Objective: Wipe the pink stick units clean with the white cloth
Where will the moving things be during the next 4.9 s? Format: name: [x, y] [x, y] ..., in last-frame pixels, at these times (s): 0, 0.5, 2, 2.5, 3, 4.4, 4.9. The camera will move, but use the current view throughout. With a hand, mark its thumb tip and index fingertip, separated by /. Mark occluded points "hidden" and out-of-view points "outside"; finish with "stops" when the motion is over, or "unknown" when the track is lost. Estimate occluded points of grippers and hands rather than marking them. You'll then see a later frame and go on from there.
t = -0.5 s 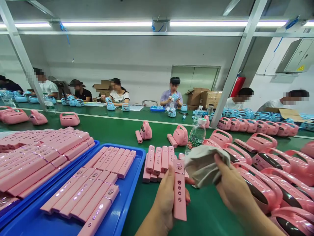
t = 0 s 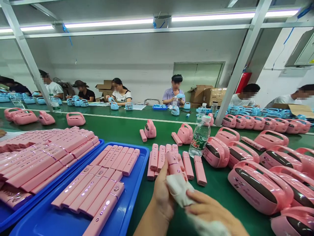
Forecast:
white cloth: [189, 200] [195, 168] [183, 152] [118, 193] [200, 167] [184, 185] [212, 174]
pink stick unit: [176, 176] [183, 178] hidden [185, 164] stops
pink stick unit: hidden hidden hidden [101, 214] [174, 176] hidden [190, 187]
left hand: [165, 158]/[181, 165] [169, 161]/[181, 158] unknown
right hand: [205, 221]/[189, 211] [197, 174]/[187, 162] [184, 146]/[180, 144] [116, 206]/[110, 205] [192, 173]/[186, 163] [183, 198]/[177, 184] [215, 165]/[195, 167]

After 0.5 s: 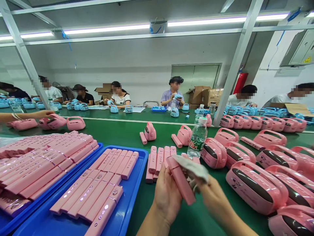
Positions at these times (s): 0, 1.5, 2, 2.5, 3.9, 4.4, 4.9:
white cloth: [192, 170] [180, 155] [117, 197] [195, 168] [182, 187] [209, 176] [193, 194]
pink stick unit: [181, 180] hidden [184, 166] stops
pink stick unit: hidden hidden [100, 219] [172, 178] hidden [188, 190] [176, 177]
right hand: [193, 176]/[184, 164] [181, 148]/[177, 146] [115, 210]/[109, 210] [188, 175]/[182, 166] [180, 201]/[174, 187] [212, 167]/[192, 169] [203, 198]/[191, 198]

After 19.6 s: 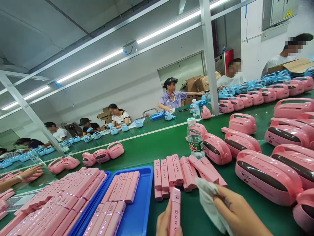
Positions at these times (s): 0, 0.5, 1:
white cloth: [212, 205] [209, 191] [209, 194]
right hand: [212, 194]/[212, 201] [204, 183]/[201, 178] [202, 184]/[198, 176]

